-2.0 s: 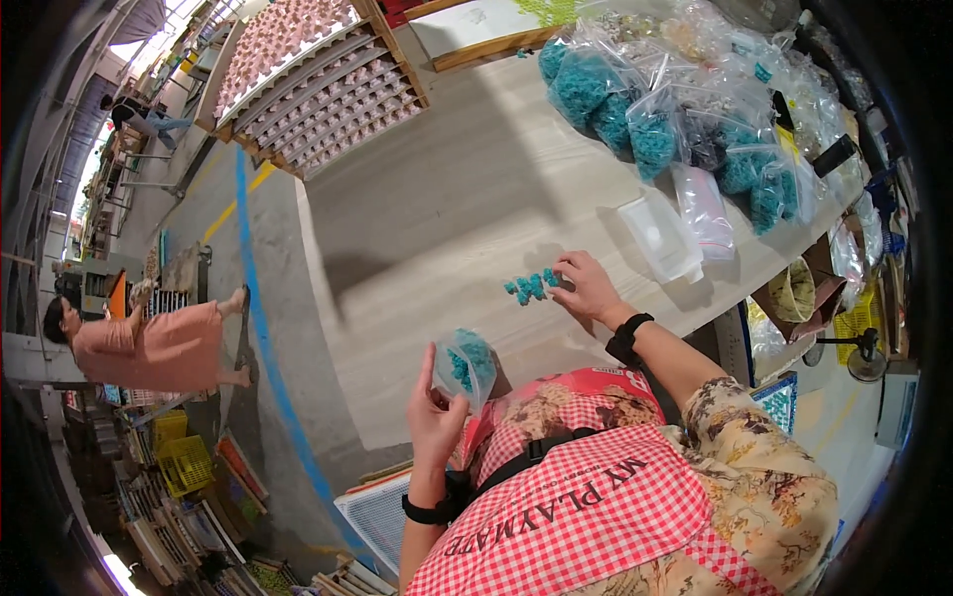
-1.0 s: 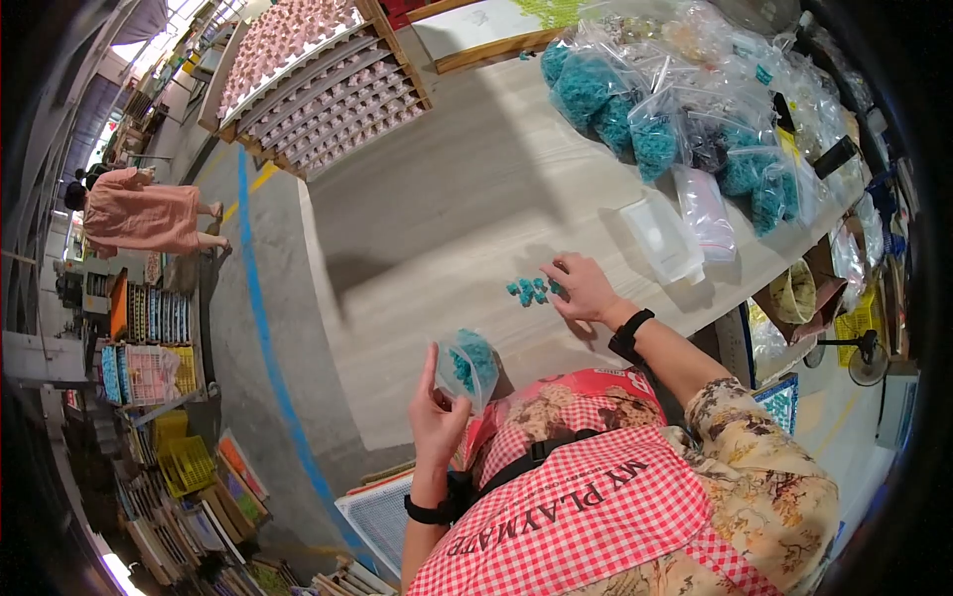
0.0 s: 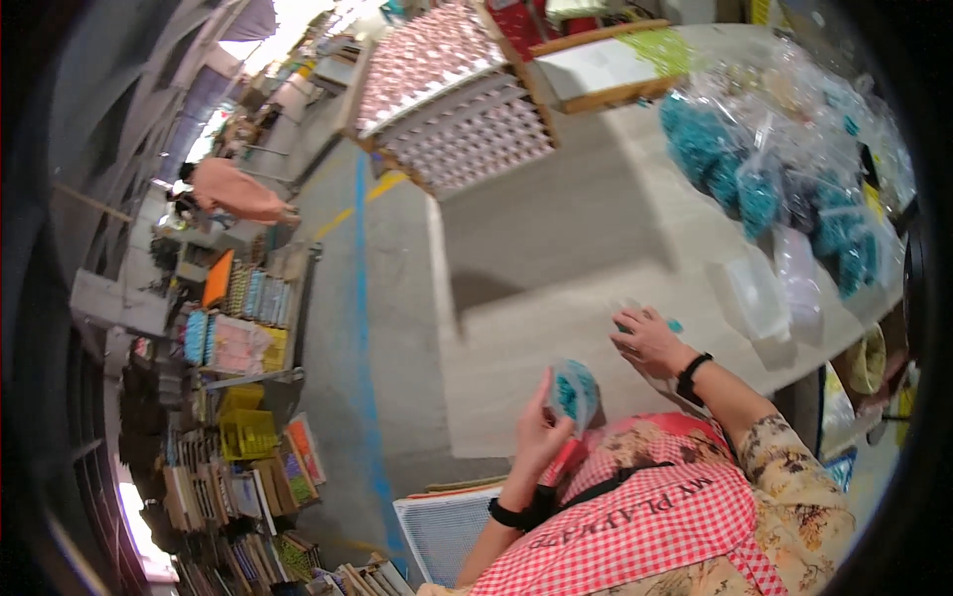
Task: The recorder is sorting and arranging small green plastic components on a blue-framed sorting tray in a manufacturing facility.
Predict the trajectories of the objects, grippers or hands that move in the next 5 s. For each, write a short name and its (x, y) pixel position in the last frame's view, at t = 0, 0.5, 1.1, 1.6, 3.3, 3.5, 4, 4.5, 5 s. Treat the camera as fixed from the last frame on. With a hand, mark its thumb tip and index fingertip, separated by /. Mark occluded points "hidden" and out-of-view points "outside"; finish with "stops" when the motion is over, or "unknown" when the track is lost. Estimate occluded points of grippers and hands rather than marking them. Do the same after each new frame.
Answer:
small clear zip bag of teal pieces: (573, 393) (575, 384) (585, 384) (588, 387) (589, 378) (591, 376) (590, 376) (590, 374) (598, 353)
bunch of small teal plastic pieces: (628, 326) hidden hidden hidden (687, 340) (664, 353) (643, 355) (612, 358) (597, 357)
left hand: (563, 419)/(547, 369) (572, 403)/(559, 348) (580, 397)/(568, 345) (585, 398)/(573, 346) (579, 406)/(571, 352) (579, 404)/(573, 349) (576, 406)/(568, 350) (579, 398)/(572, 344) (582, 379)/(570, 325)
right hand: (627, 349)/(620, 335) (648, 340)/(643, 322) (647, 328)/(648, 320) (651, 325)/(650, 320) (675, 315)/(670, 317) (652, 360)/(647, 353) (627, 399)/(618, 392) (598, 334)/(585, 348) (581, 362)/(573, 339)

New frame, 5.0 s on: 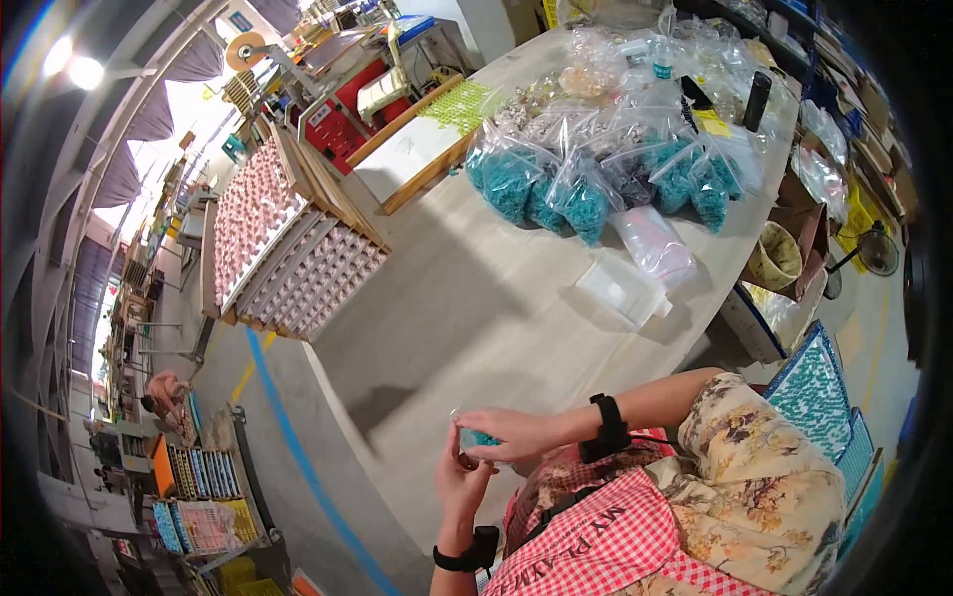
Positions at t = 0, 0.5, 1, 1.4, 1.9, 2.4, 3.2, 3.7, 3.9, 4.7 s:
small clear zip bag of teal pieces: (476, 438) (480, 397) (515, 291) (541, 240) (547, 226) stops
left hand: (486, 458)/(453, 418) (468, 423)/(439, 390) (460, 477)/(448, 456) (470, 486)/(455, 463) (468, 485)/(455, 463) (361, 532)/(357, 485) (609, 427)/(626, 403) (784, 388)/(788, 378) (792, 375)/(795, 367) (698, 377)/(687, 369)
right hand: (470, 449)/(456, 432) (495, 404)/(497, 400) (512, 282)/(508, 280) (561, 226)/(558, 225) (569, 214)/(559, 203) (660, 402)/(653, 398) outside/(652, 593) outside/(681, 591) outside (731, 584)/(732, 584)

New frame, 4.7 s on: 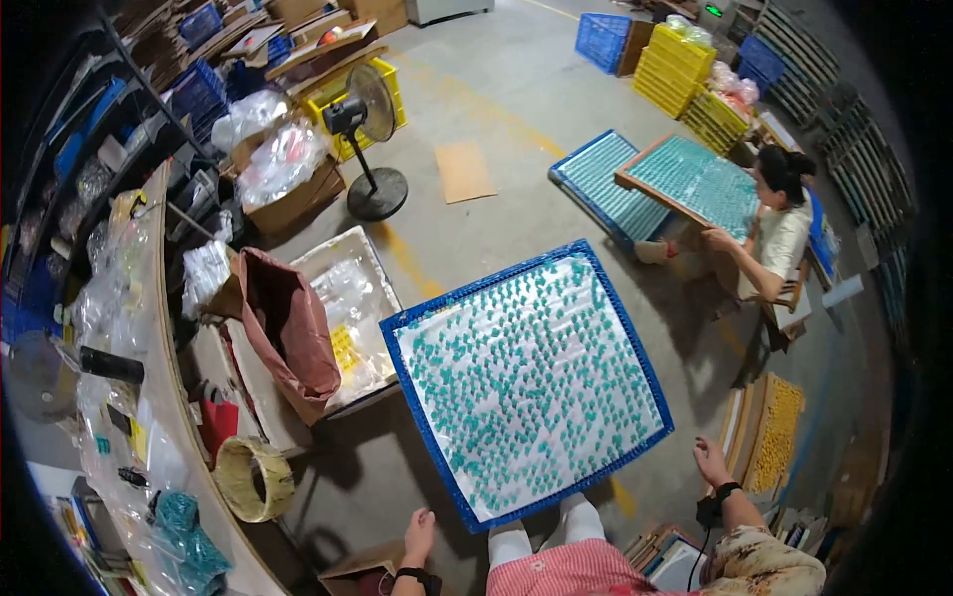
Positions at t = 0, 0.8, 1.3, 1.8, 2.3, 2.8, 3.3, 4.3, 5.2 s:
blue-framed sorting tray: (526, 384) (521, 397) (519, 390) outside outside outside outside outside outside
left hand: (433, 514)/(423, 510) (440, 477)/(446, 476) (467, 513)/(467, 506) outside outside outside outside outside outside
right hand: (695, 453)/(697, 443) (680, 363)/(672, 370) (627, 284)/(619, 289) (602, 378)/(580, 369) outside outside outside outside outside

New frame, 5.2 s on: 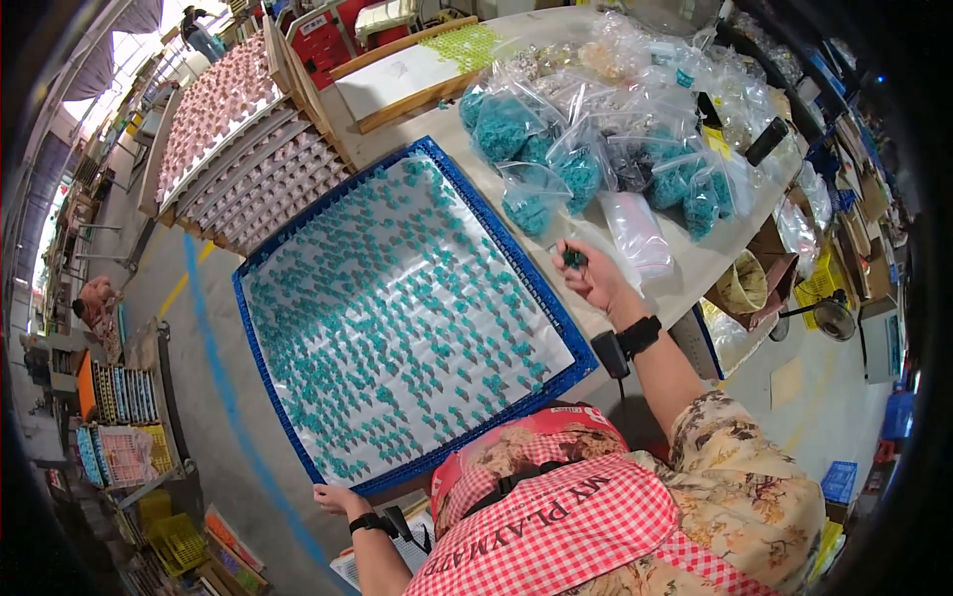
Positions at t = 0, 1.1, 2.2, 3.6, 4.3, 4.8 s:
blue-framed sorting tray: (405, 317) (402, 344) (396, 351) (388, 349) (379, 344) (356, 343)
handful of teal plastic pieces: (573, 258) (545, 372) (538, 364) hidden (550, 225) hidden
right hand: (570, 234)/(564, 244) (540, 393)/(537, 363) (530, 367)/(531, 341) (524, 366)/(525, 358) (542, 205)/(535, 215) (529, 172)/(529, 169)

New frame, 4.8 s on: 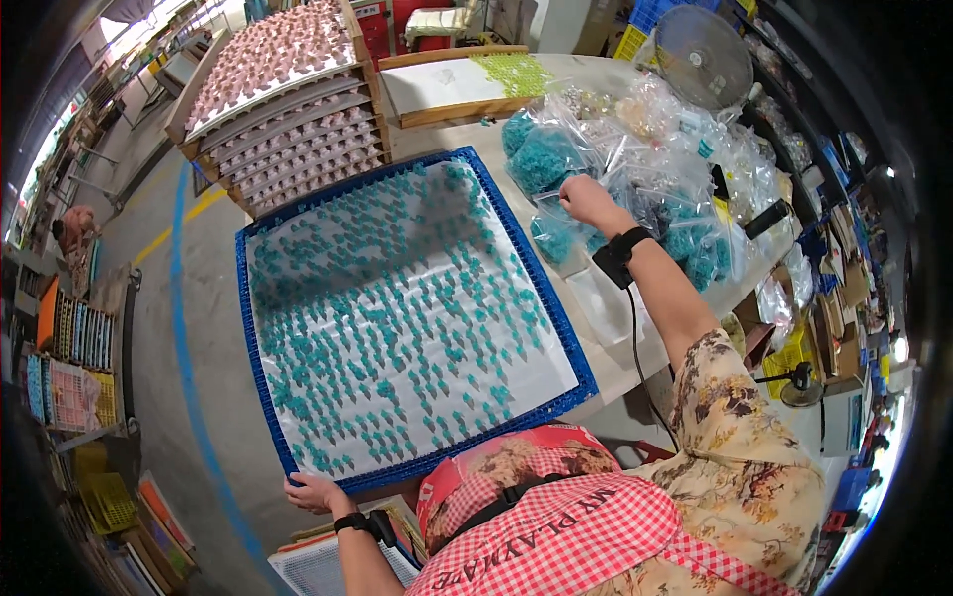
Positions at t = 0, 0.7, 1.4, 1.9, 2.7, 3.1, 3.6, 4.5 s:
blue-framed sorting tray: (405, 320) (440, 340) stops
left hand: (289, 475)/(286, 480) (280, 469)/(269, 474) (540, 327)/(523, 290) (542, 345)/(538, 310) (577, 350)/(577, 309) (232, 305)/(250, 273) (214, 310)/(216, 295) (270, 406)/(259, 396)
right hand: (561, 202)/(561, 199) (536, 184)/(527, 175) (414, 164)/(407, 150) (396, 152)/(390, 140) (403, 219)/(395, 208) (382, 442)/(360, 441) (394, 490)/(373, 484) (545, 326)/(535, 309)

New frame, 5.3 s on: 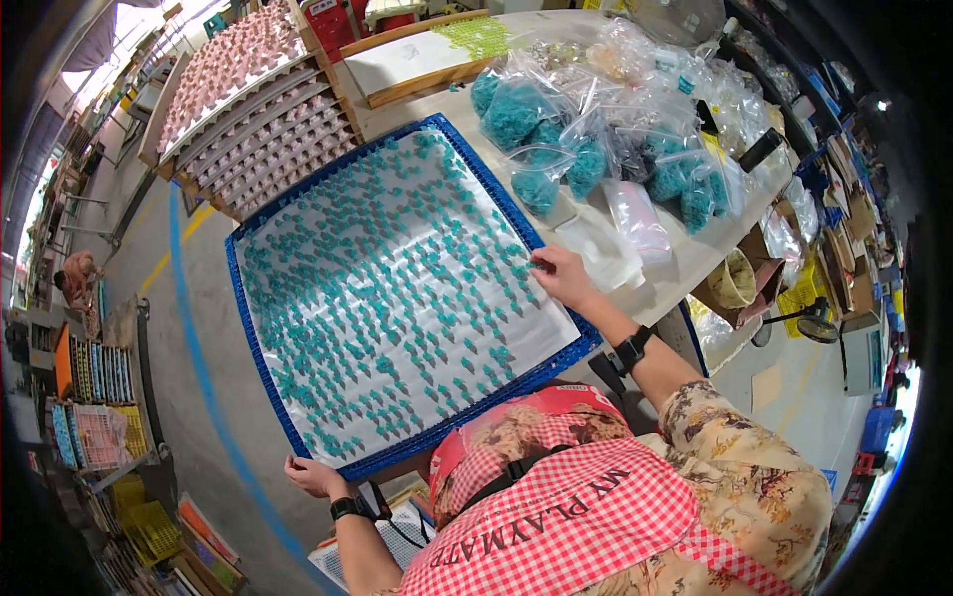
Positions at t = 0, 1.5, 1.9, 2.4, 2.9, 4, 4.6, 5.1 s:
small cluster of teal plastic pieces: (533, 267) (515, 305) (521, 303) (511, 296) (515, 298) (535, 308) stops
right hand: (536, 271)/(532, 259) (511, 307)/(508, 284) (517, 309)/(510, 286) (501, 299)/(503, 269) (512, 301)/(507, 290) (517, 364)/(512, 353) (508, 363)/(503, 353) (501, 331)/(494, 313)

